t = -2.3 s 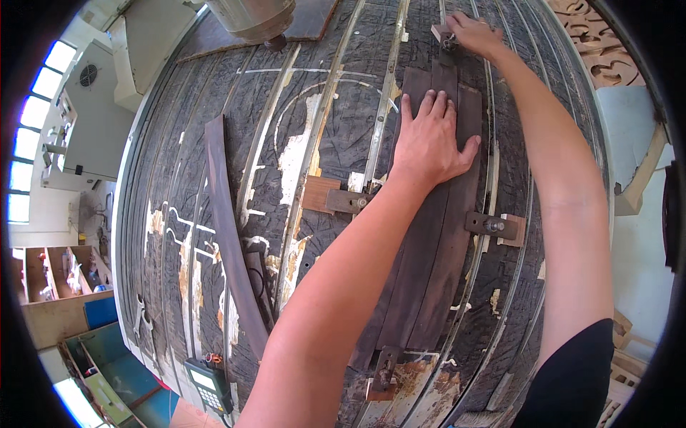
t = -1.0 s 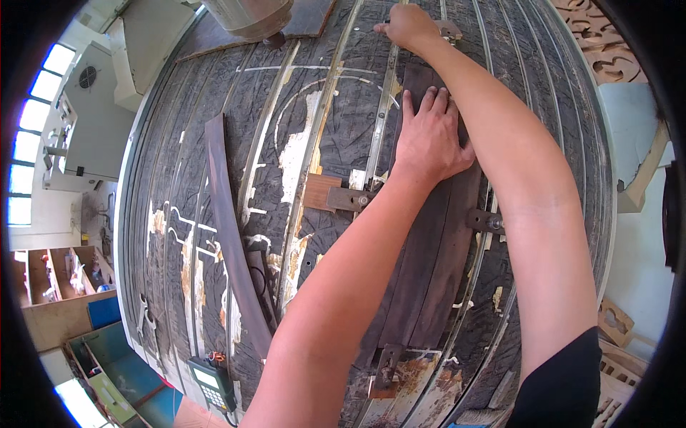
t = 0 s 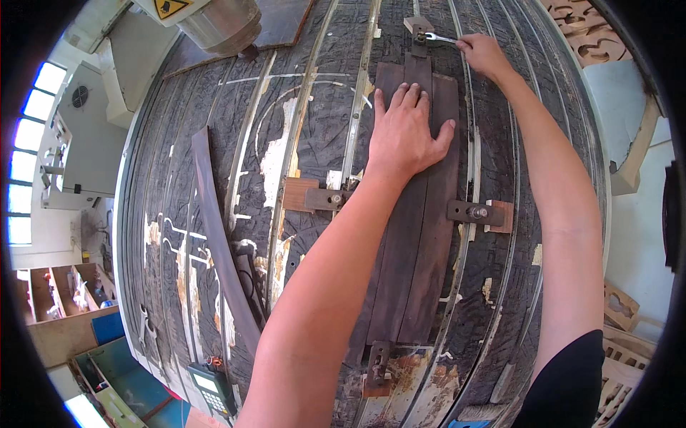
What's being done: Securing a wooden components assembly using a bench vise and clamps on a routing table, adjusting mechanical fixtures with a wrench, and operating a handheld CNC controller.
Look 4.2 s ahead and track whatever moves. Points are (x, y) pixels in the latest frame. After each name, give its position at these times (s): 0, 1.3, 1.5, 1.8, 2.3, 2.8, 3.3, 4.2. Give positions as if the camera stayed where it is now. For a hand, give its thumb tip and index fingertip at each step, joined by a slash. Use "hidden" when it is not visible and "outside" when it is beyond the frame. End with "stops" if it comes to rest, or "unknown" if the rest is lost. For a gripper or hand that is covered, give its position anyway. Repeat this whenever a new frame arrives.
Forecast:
silver open-end wrench: (442, 40) (358, 69) (391, 26) (462, 37) (440, 40) (431, 47) (411, 41) (451, 382)
right hand: (455, 42)/(458, 41) (356, 56)/(360, 62) (394, 46)/(390, 40) (475, 41)/(477, 41) (452, 40)/(457, 42) (439, 66)/(445, 66) (369, 38)/(365, 34) (468, 389)/(470, 382)

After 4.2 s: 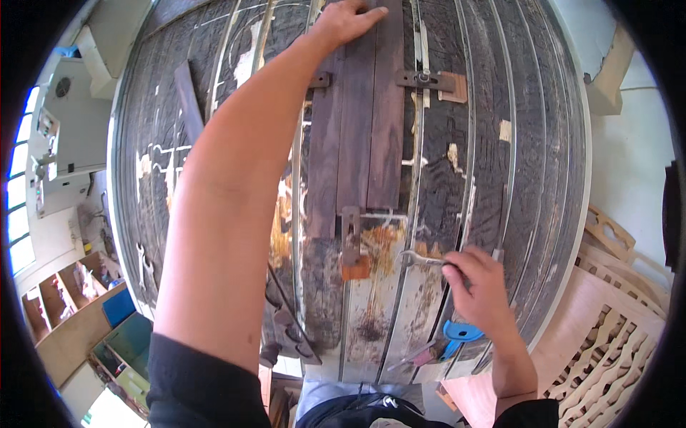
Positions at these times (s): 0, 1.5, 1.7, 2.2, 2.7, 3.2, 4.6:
silver open-end wrench: (430, 260) (375, 255) (359, 264) (357, 234) (355, 204) (395, 214) (392, 239)
left hand: (380, 11)/outside (278, 232)/(249, 196) unknown
right hand: (450, 268)/(451, 260) (375, 297)/(373, 286) (354, 307)/(348, 294) (290, 210)/(303, 207) (332, 154)/(349, 157) (417, 185)/(430, 194) (393, 247)/(412, 262)

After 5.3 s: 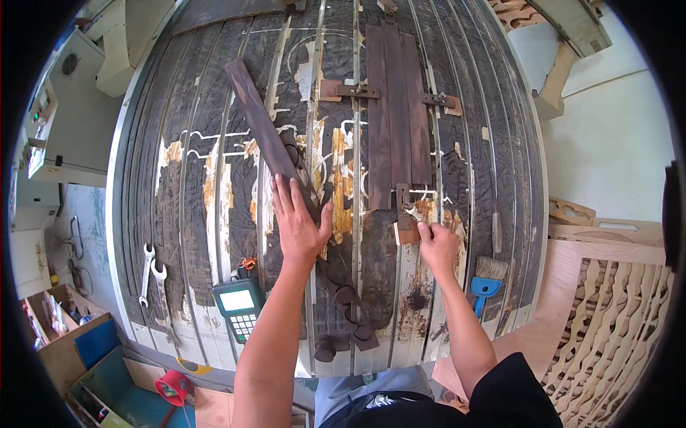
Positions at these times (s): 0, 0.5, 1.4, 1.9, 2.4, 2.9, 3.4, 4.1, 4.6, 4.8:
silver open-end wrench: (418, 218) (433, 220) (456, 164) (449, 152) (451, 104) (446, 104) (442, 111) (449, 102) (448, 101) (441, 115)
right hand: (419, 222)/(430, 238) (436, 222)/(443, 234) (462, 173)/(462, 171) (457, 163)/(458, 163) (462, 106)/(462, 108) (459, 108)/(458, 109) (452, 121)/(450, 119) (462, 107)/(459, 103) (462, 104)/(466, 101) (446, 145)/(446, 136)

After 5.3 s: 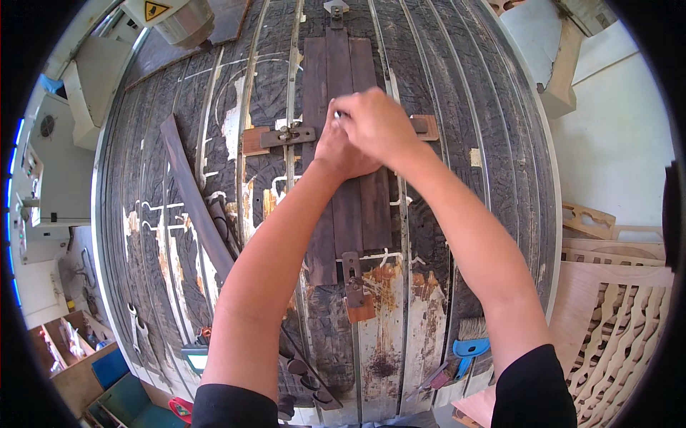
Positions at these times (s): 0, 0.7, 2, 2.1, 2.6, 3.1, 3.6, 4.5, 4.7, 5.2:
silver open-end wrench: (416, 144) (421, 143) (429, 122) (432, 130) (413, 148) (397, 187) (337, 148) (312, 117) (309, 111) (302, 123)
right hand: (342, 119)/(343, 110) (437, 172)/(449, 179) (456, 113)/(458, 126) (456, 129)/(459, 148) (408, 169)/(410, 187) (411, 202)/(404, 207) (354, 170)/(348, 170) (333, 100)/(344, 101) (328, 94)/(341, 96) (328, 114)/(344, 112)

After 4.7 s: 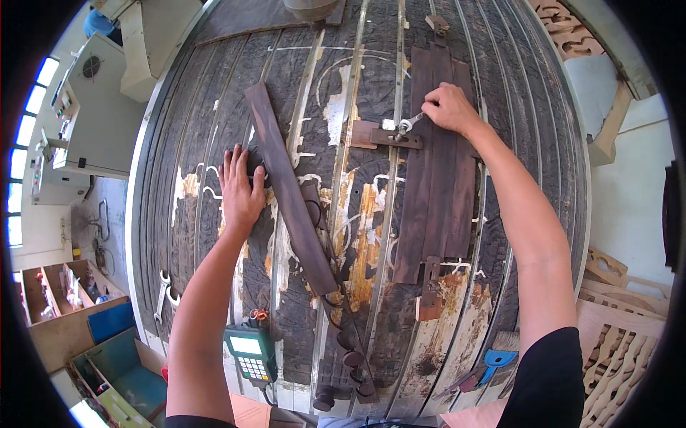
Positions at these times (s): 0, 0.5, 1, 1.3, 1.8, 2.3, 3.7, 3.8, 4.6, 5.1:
silver open-end wrench: (414, 120) (411, 130) (407, 147) (473, 224) (458, 353) (452, 377) stops
green handheld CNC controller: (251, 354) (251, 354) (251, 354) (251, 354) (251, 354) (231, 372) outside outside outside outside
left hand: (258, 169)/(243, 150) (262, 169)/(243, 150) (265, 166)/(243, 146) (271, 166)/(250, 148) (243, 316)/(220, 311) (258, 351)/(241, 346) outside outside outside outside
right hand: (425, 106)/(433, 111) (424, 126)/(436, 128) (422, 158)/(431, 172) (476, 239)/(479, 243) (458, 348)/(463, 337) (462, 412)/(473, 401) outside outside outside outside

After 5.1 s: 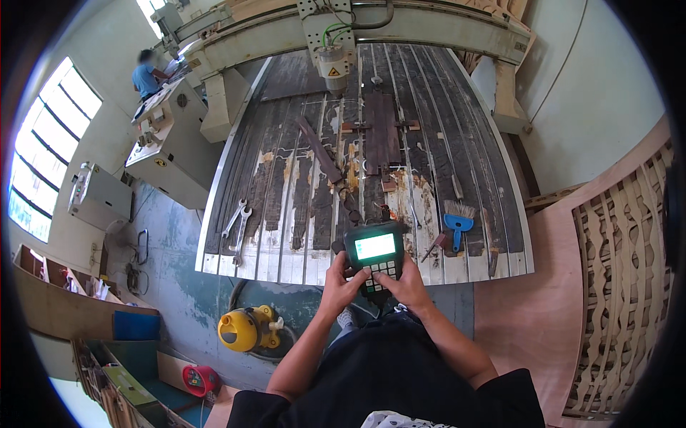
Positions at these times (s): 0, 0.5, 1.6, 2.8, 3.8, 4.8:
green handheld CNC controller: (376, 257) (377, 256) (374, 257) (350, 252) (348, 255) (358, 259)
left hand: (367, 269)/(360, 258) (369, 269)/(361, 256) (366, 272)/(358, 251) (352, 274)/(342, 250) (350, 276)/(341, 251) (354, 272)/(349, 257)
right hand: (377, 274)/(384, 254) (377, 274)/(385, 255) (376, 275)/(384, 255) (359, 275)/(367, 250) (356, 273)/(364, 252) (364, 278)/(373, 257)

